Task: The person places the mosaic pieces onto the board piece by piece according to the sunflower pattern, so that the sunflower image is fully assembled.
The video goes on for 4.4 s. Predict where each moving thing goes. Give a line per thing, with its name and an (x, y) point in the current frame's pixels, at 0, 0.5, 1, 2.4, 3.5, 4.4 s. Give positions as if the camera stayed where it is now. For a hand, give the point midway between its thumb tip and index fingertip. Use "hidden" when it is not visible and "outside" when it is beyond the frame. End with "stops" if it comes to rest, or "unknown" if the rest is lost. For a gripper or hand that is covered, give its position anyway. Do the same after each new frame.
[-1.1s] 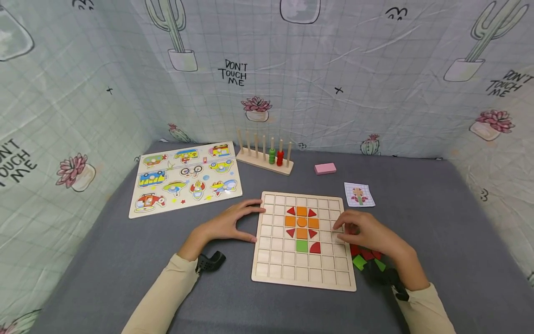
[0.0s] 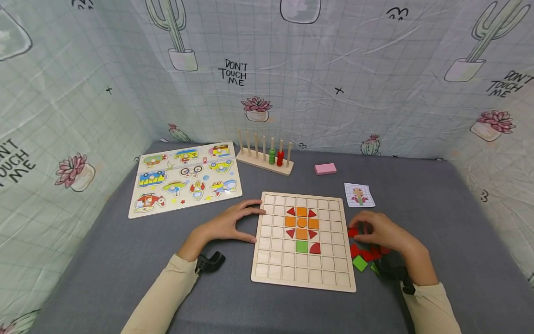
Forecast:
red quarter-circle mosaic piece: (354, 233) (355, 231) (349, 234) (326, 249) stops
right hand: (350, 235) (352, 235) (343, 239) (326, 253) (351, 245) (356, 244)

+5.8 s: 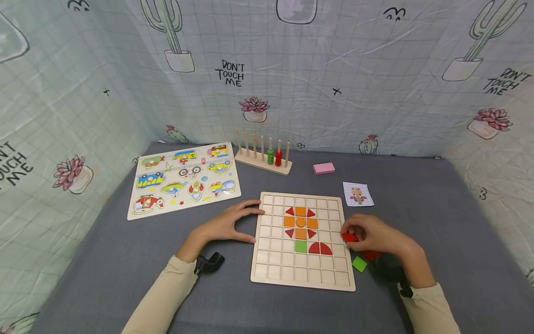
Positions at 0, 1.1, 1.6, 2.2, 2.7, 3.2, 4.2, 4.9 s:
red quarter-circle mosaic piece: (350, 238) (310, 247) (296, 245) (288, 244) stops
red quarter-circle mosaic piece: (368, 256) (368, 256) (368, 256) (368, 256) (368, 256) (368, 256) (368, 256) (367, 236)
right hand: (343, 242) (303, 252) (290, 250) (285, 250) (285, 250) (304, 243) (358, 250) (356, 244)

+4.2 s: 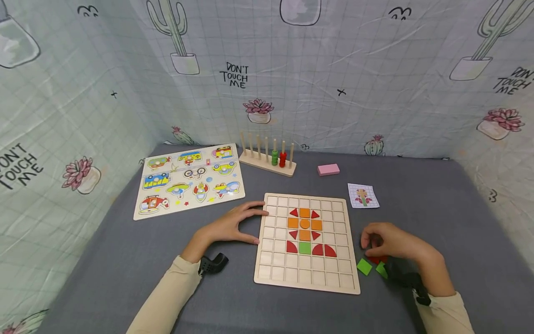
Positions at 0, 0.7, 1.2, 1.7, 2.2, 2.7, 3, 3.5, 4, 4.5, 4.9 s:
red quarter-circle mosaic piece: (375, 258) (372, 239) (363, 241) (356, 239) (335, 237) (312, 241) (298, 243) (283, 244) stops
right hand: (363, 253) (361, 246) (358, 245) (350, 242) (329, 241) (306, 247) (292, 249) (276, 249) (275, 251) (278, 250) (296, 247)

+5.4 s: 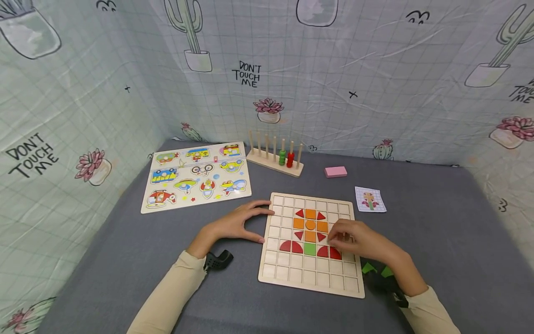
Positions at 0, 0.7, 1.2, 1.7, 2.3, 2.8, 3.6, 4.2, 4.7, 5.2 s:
green square mosaic piece: (368, 268) (368, 268) (368, 268) (369, 271) (371, 263) (357, 264) (325, 266) (315, 263) (311, 262) (309, 262)
right hand: (327, 245) (360, 257) (367, 273) (367, 274) (369, 267) (356, 268) (323, 271) (313, 270) stops

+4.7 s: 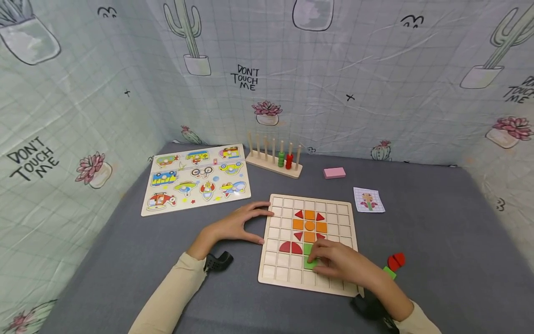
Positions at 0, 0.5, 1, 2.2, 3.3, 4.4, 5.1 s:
red quarter-circle mosaic piece: (400, 259) (400, 259) (400, 259) (400, 259) (374, 248) (345, 259) (324, 268)
right hand: (309, 271) (310, 273) (334, 265) (393, 261) (372, 252) (342, 263) (324, 275)

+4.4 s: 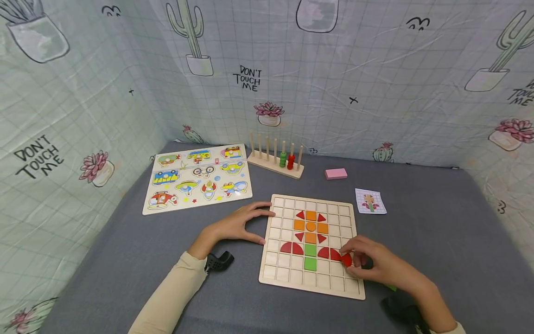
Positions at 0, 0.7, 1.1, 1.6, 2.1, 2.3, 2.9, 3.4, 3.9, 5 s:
red quarter-circle mosaic piece: (346, 260) (325, 269) (321, 266) (321, 266) (323, 265) (323, 265) (323, 265) (323, 265) (323, 265) hidden
red quarter-circle mosaic piece: (387, 266) (387, 266) (387, 266) (387, 266) (387, 266) (387, 266) (387, 266) (376, 257) (366, 254) (319, 263)
right hand: (343, 264) (325, 276) (322, 273) (323, 271) (346, 264) (359, 259) (377, 266) (371, 261) (362, 256) (312, 268)

